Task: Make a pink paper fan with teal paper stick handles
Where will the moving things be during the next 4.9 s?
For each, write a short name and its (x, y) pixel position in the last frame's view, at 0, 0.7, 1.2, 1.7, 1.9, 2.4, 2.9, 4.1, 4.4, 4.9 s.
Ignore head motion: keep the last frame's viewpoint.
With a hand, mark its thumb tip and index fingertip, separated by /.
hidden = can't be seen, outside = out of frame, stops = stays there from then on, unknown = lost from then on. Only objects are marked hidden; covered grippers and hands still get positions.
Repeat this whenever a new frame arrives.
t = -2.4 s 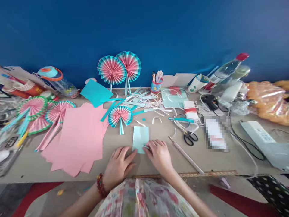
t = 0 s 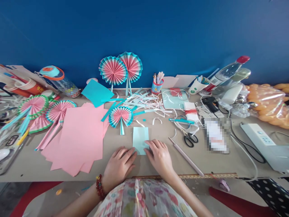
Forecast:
left hand: (133, 162)/(138, 154) (134, 164)/(137, 154) (132, 149)/(137, 148) (132, 142)/(134, 134) (137, 153)/(140, 145) (137, 160)/(140, 148) (138, 160)/(140, 148) (142, 164)/(139, 145) (142, 164)/(139, 145) (139, 161)/(139, 145)
right hand: (147, 148)/(145, 144) (149, 160)/(145, 151) (143, 153)/(143, 148) (145, 141)/(143, 135) (145, 141)/(142, 135) (144, 140)/(142, 137) (144, 139)/(142, 136) (144, 138)/(142, 133) (143, 145)/(139, 137) (153, 151)/(148, 143)

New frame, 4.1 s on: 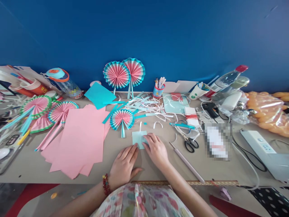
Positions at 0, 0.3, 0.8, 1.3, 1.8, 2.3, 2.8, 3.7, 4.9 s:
light teal paper: (140, 139) (140, 139) (139, 140) (140, 140) (139, 147) (141, 146) (141, 148) (145, 151) (145, 148)
left hand: (142, 168)/(140, 149) (142, 168)/(140, 149) (139, 165)/(140, 149) (133, 163)/(136, 150) (129, 146)/(128, 133) (137, 146)/(137, 136) (138, 146)/(137, 139) (140, 143)/(138, 142) (129, 154)/(140, 152)
right hand: (144, 142)/(143, 137) (143, 148)/(139, 141) (153, 155)/(148, 146) (145, 148)/(143, 139) (148, 154)/(144, 157) (149, 175)/(145, 162) (152, 166)/(147, 167) (158, 169)/(157, 164) (193, 147)/(192, 144)

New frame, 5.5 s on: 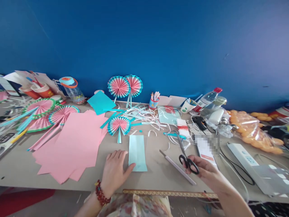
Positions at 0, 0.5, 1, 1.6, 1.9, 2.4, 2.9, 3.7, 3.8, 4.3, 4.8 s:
light teal paper: (137, 153) (139, 155) (141, 147) (140, 136) (142, 139) (147, 145) (147, 145) (147, 146) (147, 146) (149, 150) (147, 153)
black-handled scissors: (185, 157) (159, 151) (157, 141) (165, 152) (153, 167) (152, 165) (152, 165) (150, 164) stops
left hand: (133, 161)/(128, 155) (133, 162)/(139, 156) (129, 159)/(125, 143) (137, 143)/(140, 143) (138, 145)/(141, 147) (142, 151)/(145, 153) (142, 151)/(145, 154) (141, 150)/(145, 151) (141, 150)/(145, 150) (142, 153)/(145, 156) (144, 154)/(146, 158)
right hand: (190, 165)/(186, 164) (154, 157)/(160, 159) (149, 144)/(154, 145) (154, 159)/(156, 156) (152, 175)/(152, 176) (152, 172)/(151, 175) (151, 172)/(150, 175) (149, 172)/(152, 177) (149, 172)/(152, 177) (149, 172)/(152, 176) (149, 170)/(151, 174)

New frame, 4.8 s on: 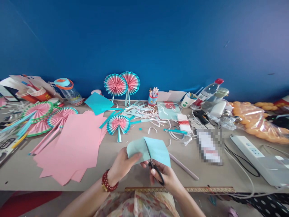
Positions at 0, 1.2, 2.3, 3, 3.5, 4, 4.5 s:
light teal paper: (147, 151) (139, 134) (138, 126) (133, 136) (134, 144) (135, 147) (136, 146)
black-handled scissors: (151, 161) (150, 144) (148, 136) (162, 133) (165, 138) stops
light teal paper offcut: hidden (152, 131) (150, 124) (145, 121) stops
left hand: (143, 153)/(146, 156) (144, 135)/(145, 139) (142, 126)/(143, 129) (137, 138)/(134, 142) (134, 146)/(136, 143) (133, 142)/(132, 143) (134, 142)/(133, 144)
right hand: (150, 169)/(152, 172) (146, 147)/(150, 152) (144, 136)/(149, 144) (163, 136)/(167, 132) (165, 140)/(165, 137) (143, 146)/(142, 142) (146, 145)/(142, 143)

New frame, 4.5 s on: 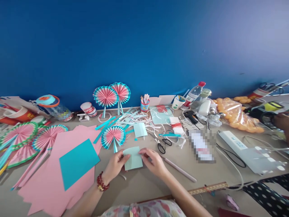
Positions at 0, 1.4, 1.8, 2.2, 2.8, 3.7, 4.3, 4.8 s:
left hand: (131, 155)/(131, 156) (131, 166)/(130, 168) (129, 160)/(131, 158) (134, 180)/(139, 168) (135, 182)/(139, 170) (136, 183)/(138, 170) (139, 188)/(139, 168) (128, 188)/(132, 169)
right hand: (143, 156)/(139, 155) (141, 165)/(140, 166) (140, 158)/(141, 162) (141, 159)/(141, 162) (142, 159)/(142, 161) (141, 159)/(142, 161) (141, 169)/(137, 162) (146, 170)/(141, 164)

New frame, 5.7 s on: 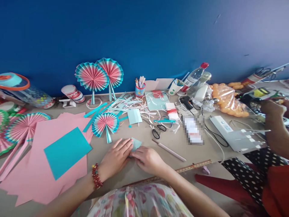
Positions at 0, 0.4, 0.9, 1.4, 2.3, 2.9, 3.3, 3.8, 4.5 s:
light teal paper: (135, 145) (132, 146) (129, 150) stops
left hand: (131, 156)/(135, 146) (123, 154)/(133, 148) (125, 158)/(126, 156) (123, 154)/(123, 154) (122, 154)/(123, 151) (122, 153)/(123, 152) (122, 153)/(123, 152) (122, 153)/(124, 152) (122, 160)/(128, 154)
right hand: (136, 159)/(130, 158) (136, 151)/(136, 153) (134, 153)/(133, 154) (132, 150)/(132, 149) (132, 149)/(132, 148) stops

